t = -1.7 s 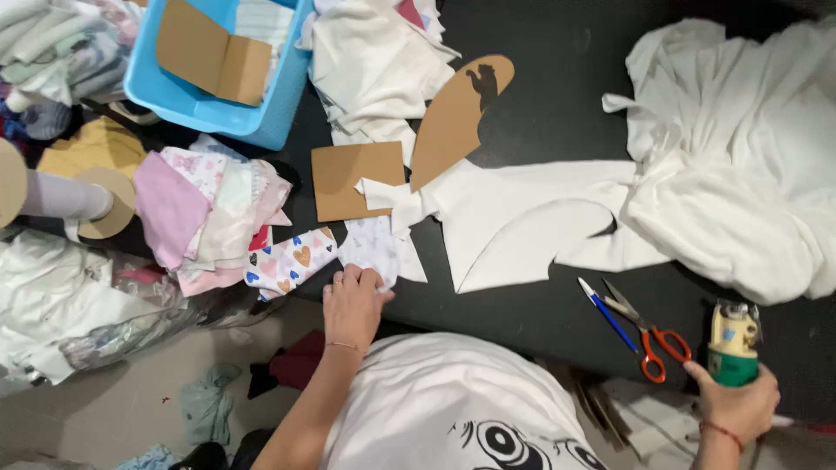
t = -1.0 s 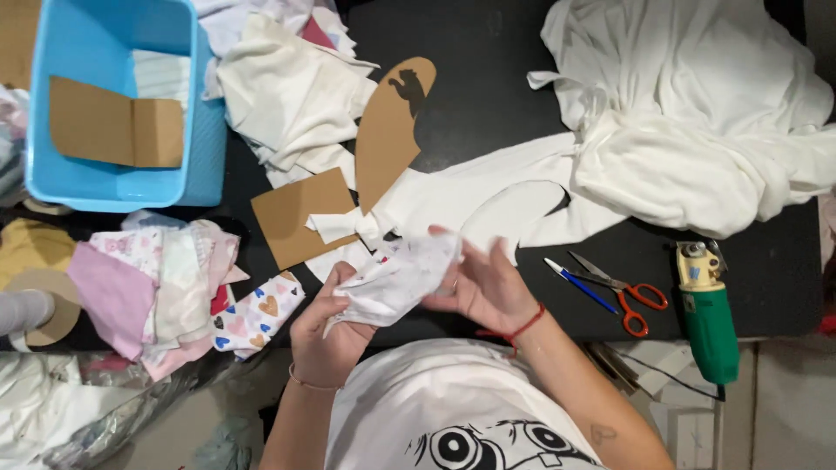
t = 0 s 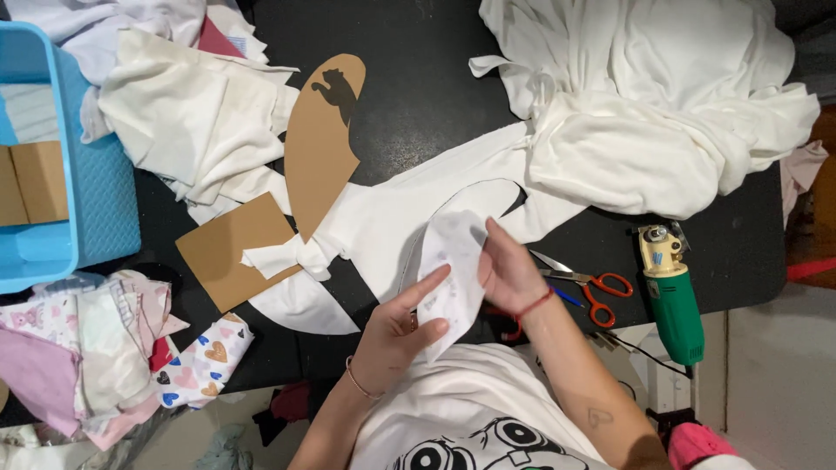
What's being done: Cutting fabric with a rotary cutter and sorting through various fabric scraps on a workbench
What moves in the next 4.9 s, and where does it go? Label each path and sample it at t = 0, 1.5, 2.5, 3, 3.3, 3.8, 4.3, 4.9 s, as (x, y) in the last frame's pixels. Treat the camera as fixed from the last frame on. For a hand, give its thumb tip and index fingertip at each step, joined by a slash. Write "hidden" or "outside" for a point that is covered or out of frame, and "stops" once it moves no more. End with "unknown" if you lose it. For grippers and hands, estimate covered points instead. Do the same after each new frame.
red-handled scissors: (585, 283) (585, 283) (585, 283) (585, 283) (585, 283) (585, 283) (588, 278) (601, 300)
pale printed fabric piece: (451, 272) (440, 252) outside outside outside hidden hidden hidden
white fabric offcut strip: (389, 222) (389, 222) (389, 222) (389, 222) (389, 222) (389, 222) (385, 218) (365, 211)
left hand: (447, 321)/(447, 272) (371, 313)/(362, 281) outside outside outside (365, 251)/(378, 242) (463, 249)/(465, 242) (455, 189)/(438, 175)
right hand: (487, 220)/(451, 224) (482, 215)/(494, 207) (359, 332)/(349, 302) (394, 328)/(383, 292) (394, 330)/(384, 297) (505, 305)/(503, 285) (601, 313)/(604, 281) (607, 320)/(593, 302)

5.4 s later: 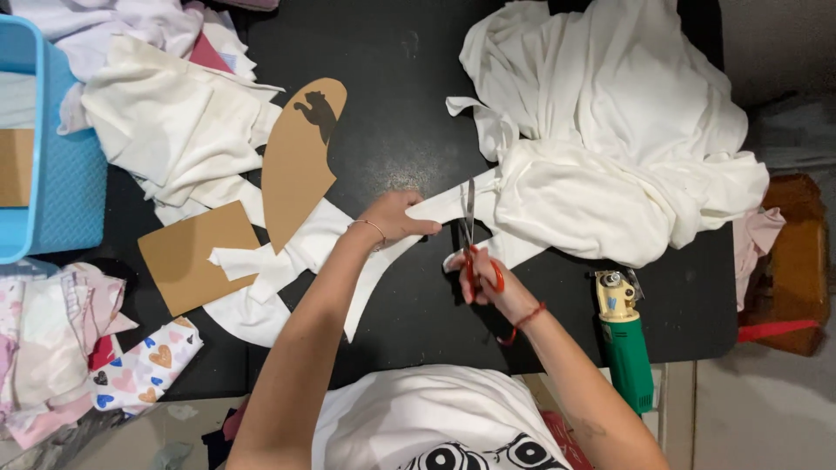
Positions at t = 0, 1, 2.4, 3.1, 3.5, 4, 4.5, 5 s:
green electric rotary cutter: (626, 342) (626, 342) (626, 342) (626, 342) (626, 342) (640, 327) (724, 294) (724, 294)
red-handled scissors: (470, 251) (475, 245) (414, 271) (262, 334) (266, 296) stops
large white fabric: (607, 137) (607, 137) (607, 137) (607, 137) (607, 137) (599, 139) (589, 91) (627, 121)
white fabric offcut strip: (372, 255) (347, 268) outside hidden hidden hidden hidden hidden
left hand: (440, 229)/(426, 212) (381, 235)/(377, 241) outside outside (289, 381)/(300, 379) (551, 202)/(511, 183) (478, 71)/(475, 53) (499, 126)/(512, 36)
right hand: (479, 247)/(451, 269) (456, 273)/(456, 273) (392, 311)/(406, 309) (214, 365)/(244, 351) (445, 350)/(458, 331) (626, 342)/(671, 328) (683, 233)/(732, 212) (713, 242)/(696, 242)

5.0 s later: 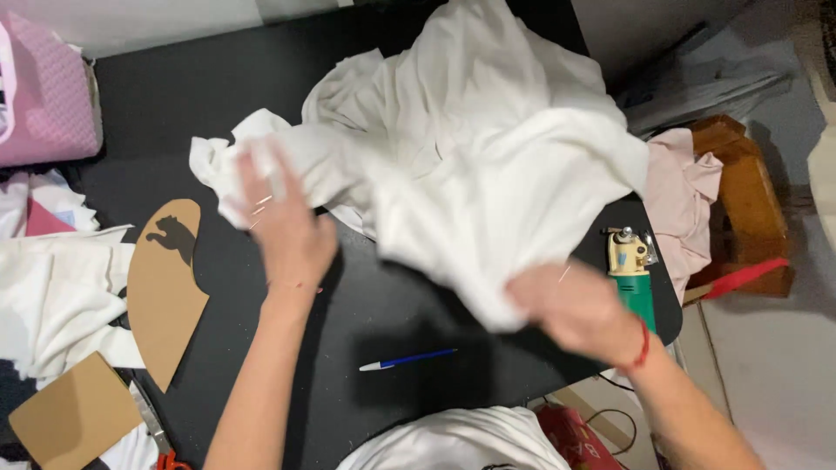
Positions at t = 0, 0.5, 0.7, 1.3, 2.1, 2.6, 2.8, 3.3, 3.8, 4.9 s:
large white fabric: (457, 163) (447, 198) (436, 196) (480, 110) (442, 174) (432, 165) (431, 174) (424, 191) (433, 156) (420, 189)
left hand: (313, 221)/(273, 144) (360, 352)/(344, 317) (351, 259)/(349, 228) (221, 73)/(204, 51) (306, 254)/(321, 239) (368, 281)/(379, 258) (227, 212)/(233, 201) (258, 300)/(269, 287) (247, 181)/(246, 164) (345, 352)/(329, 332)
right hand: (531, 302)/(515, 306) (496, 288)/(503, 237) (478, 270)/(479, 257) (670, 160)/(673, 128) (505, 300)/(498, 283) (497, 257)/(511, 249) (456, 319)/(476, 331) (487, 283)/(464, 260) (693, 173)/(693, 173) (567, 241)/(543, 226)

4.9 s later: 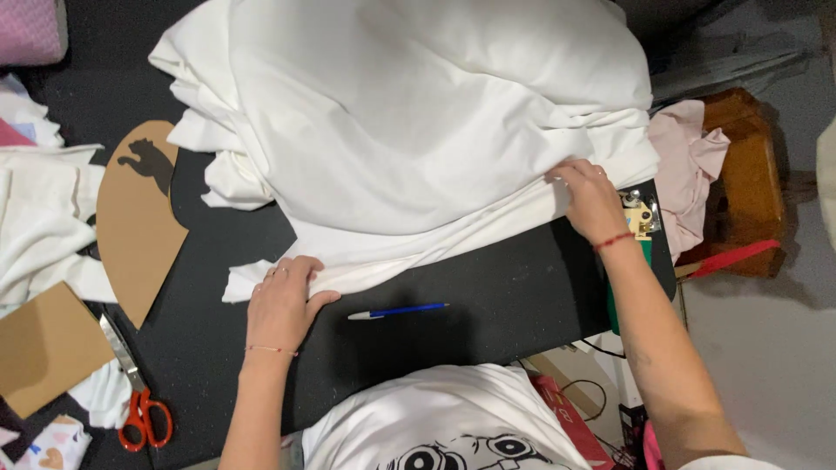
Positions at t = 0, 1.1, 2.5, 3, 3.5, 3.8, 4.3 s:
large white fabric: (425, 131) (403, 181) (405, 151) (445, 207) (440, 209) (443, 192) (428, 159)
right hand: (574, 200)/(551, 182) (751, 157)/(733, 133) (697, 172)/(698, 152) (635, 263)/(629, 263) (586, 289)/(575, 284) (586, 298)/(578, 295) (574, 207)/(573, 208)

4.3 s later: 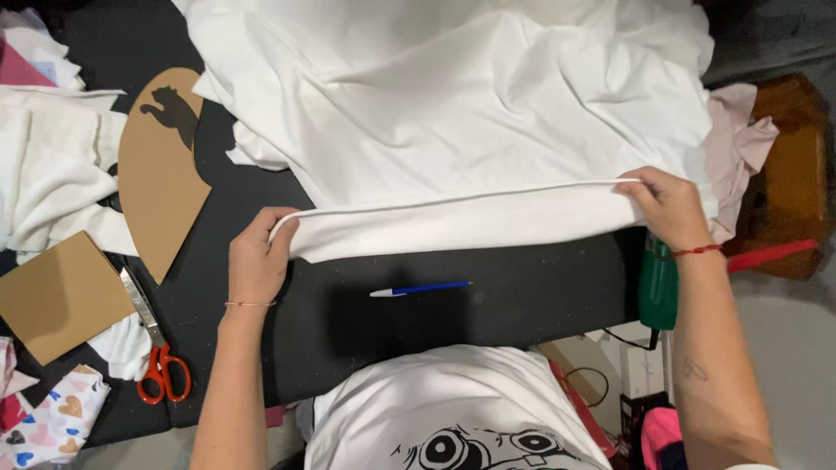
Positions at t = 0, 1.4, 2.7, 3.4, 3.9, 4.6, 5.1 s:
blue pen with white cap: (421, 289) (421, 289) (482, 237) (527, 175) (522, 174) (517, 168) (536, 184)
curved cardboard template with cat logo: (162, 172) (162, 172) (302, 176) (424, 202) (423, 197) (418, 195) (416, 193)
large white fabric: (470, 124) (448, 84) stops
left hand: (291, 220)/(298, 218) (384, 215)/(376, 164) (243, 268)/(233, 263) (362, 224)/(358, 196) (402, 240)/(407, 217) stops
right hand: (621, 186)/(619, 188) (495, 196)/(517, 156) (459, 225)/(455, 210) (491, 183)/(502, 168) (491, 177)/(502, 159) (488, 173)/(495, 154) (545, 156)/(528, 155)

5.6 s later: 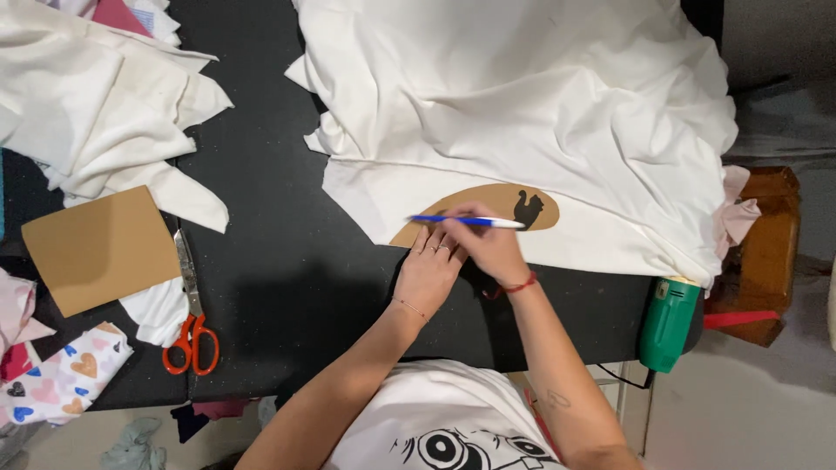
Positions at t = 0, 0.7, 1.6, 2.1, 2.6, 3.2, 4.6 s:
green electric rotary cutter: (669, 322) (669, 322) (669, 322) (669, 322) (669, 322) (675, 338) (480, 324)
blue pen with white cap: (466, 221) (554, 190) (577, 260) (500, 274) (533, 305) stops
curved cardboard template with cat logo: (481, 206) (473, 214) (456, 217) (453, 210) (477, 204) (191, 222) (191, 222)
left hand: (458, 256)/(470, 239) (459, 254)/(471, 236) (504, 221)/(550, 210) (518, 212)/(541, 208) (482, 249)/(498, 230) (305, 316)/(318, 280) (456, 262)/(478, 240)
right hand: (444, 222)/(449, 210) (538, 186)/(541, 184) (578, 246)/(585, 242) (504, 265)/(506, 259) (623, 307)/(629, 320) (664, 357)/(701, 336) (477, 305)/(492, 321)

